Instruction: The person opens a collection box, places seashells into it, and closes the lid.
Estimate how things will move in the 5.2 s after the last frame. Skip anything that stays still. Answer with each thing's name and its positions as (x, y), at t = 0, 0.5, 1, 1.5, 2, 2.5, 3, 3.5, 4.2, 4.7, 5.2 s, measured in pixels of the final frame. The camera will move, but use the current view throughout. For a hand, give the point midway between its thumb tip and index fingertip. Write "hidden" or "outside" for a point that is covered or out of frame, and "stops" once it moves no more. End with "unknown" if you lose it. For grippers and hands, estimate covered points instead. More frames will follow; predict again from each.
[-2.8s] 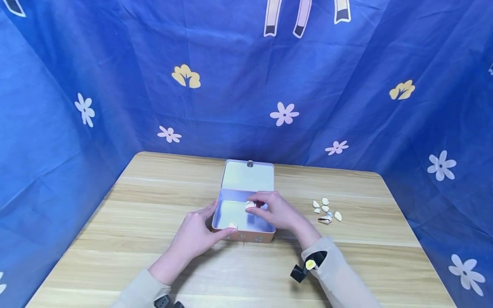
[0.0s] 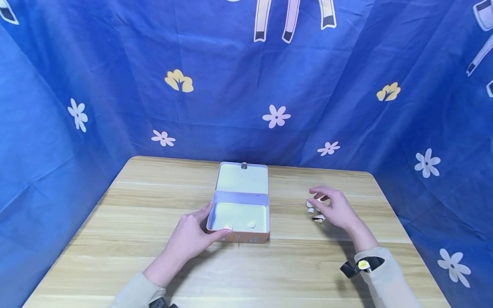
white oval seashell: (318, 201) (318, 201) (318, 201) (319, 200) (318, 198) (317, 196) (308, 194) (295, 194) (270, 199) (254, 202) (245, 205)
right hand: (296, 197) (305, 196) (306, 198) (305, 201) (305, 200) (304, 197) (294, 195) (280, 196) (254, 201) (239, 205) (229, 208)

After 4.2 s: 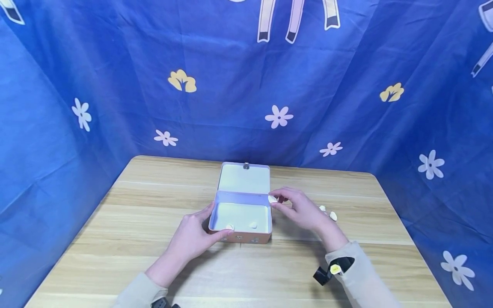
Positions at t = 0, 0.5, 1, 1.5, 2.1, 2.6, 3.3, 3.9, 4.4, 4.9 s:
white oval seashell: (273, 199) (257, 203) (248, 205) (243, 207) (233, 220) stops
right hand: (257, 201) (241, 205) (232, 208) (227, 211) (236, 206) (264, 203) (293, 208) (305, 218) (304, 221) (305, 223)

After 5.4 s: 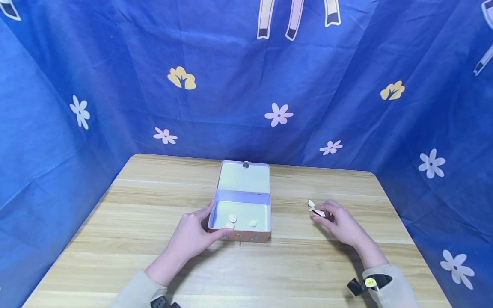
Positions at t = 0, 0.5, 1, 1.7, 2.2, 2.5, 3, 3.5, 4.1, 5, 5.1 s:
long brown and white seashell: (318, 212) (311, 207) (300, 203) (279, 200) (261, 200) (252, 202) (245, 205) (244, 208) stops
right hand: (302, 216) (294, 210) (283, 206) (262, 204) (243, 204) (234, 207) (229, 209) (228, 210) (246, 204) (288, 205) (292, 205)

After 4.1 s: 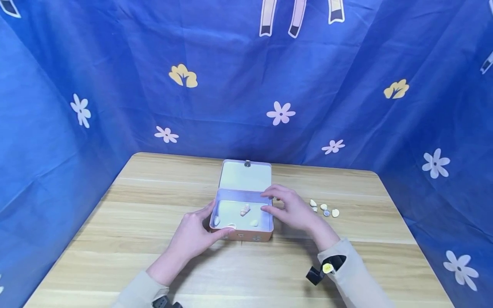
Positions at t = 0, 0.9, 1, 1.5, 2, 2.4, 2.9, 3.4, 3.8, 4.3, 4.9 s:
round cream seashell: (335, 212) (335, 212) (335, 212) (335, 212) (335, 212) (336, 211) (337, 211) (336, 206) (328, 203) (313, 200) (291, 199)
right hand: (247, 203) (290, 205) (294, 205) (311, 208) (318, 211) (320, 212) (320, 212) (320, 208) (312, 204) (296, 201) (274, 200)

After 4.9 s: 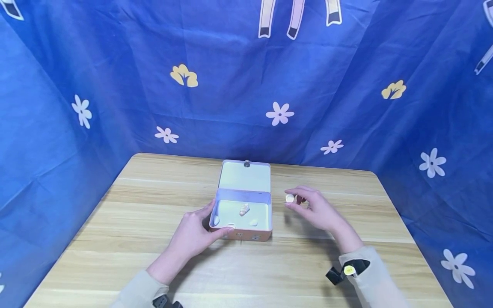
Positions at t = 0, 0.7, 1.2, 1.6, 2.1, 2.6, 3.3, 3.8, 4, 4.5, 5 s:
round cream seashell: (290, 198) (269, 201) (255, 204) (247, 208) (249, 213) (252, 217) stops
right hand: (273, 200) (251, 203) (237, 206) (229, 210) (228, 211) (245, 202) (285, 196) (297, 198) (297, 200) stops

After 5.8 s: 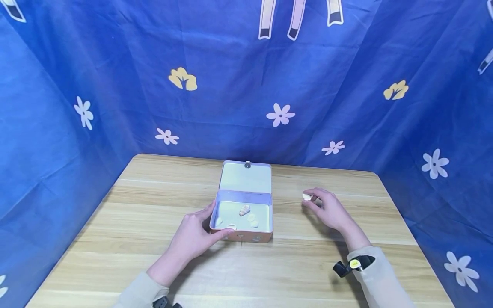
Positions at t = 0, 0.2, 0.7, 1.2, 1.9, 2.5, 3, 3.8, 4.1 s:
pointed white seashell: (307, 197) (303, 196) (290, 196) (274, 198) (254, 201) (245, 204) (239, 222) stops
right hand: (291, 198) (287, 197) (273, 198) (258, 199) (237, 204) (229, 208) (230, 211) (258, 201) (278, 200)

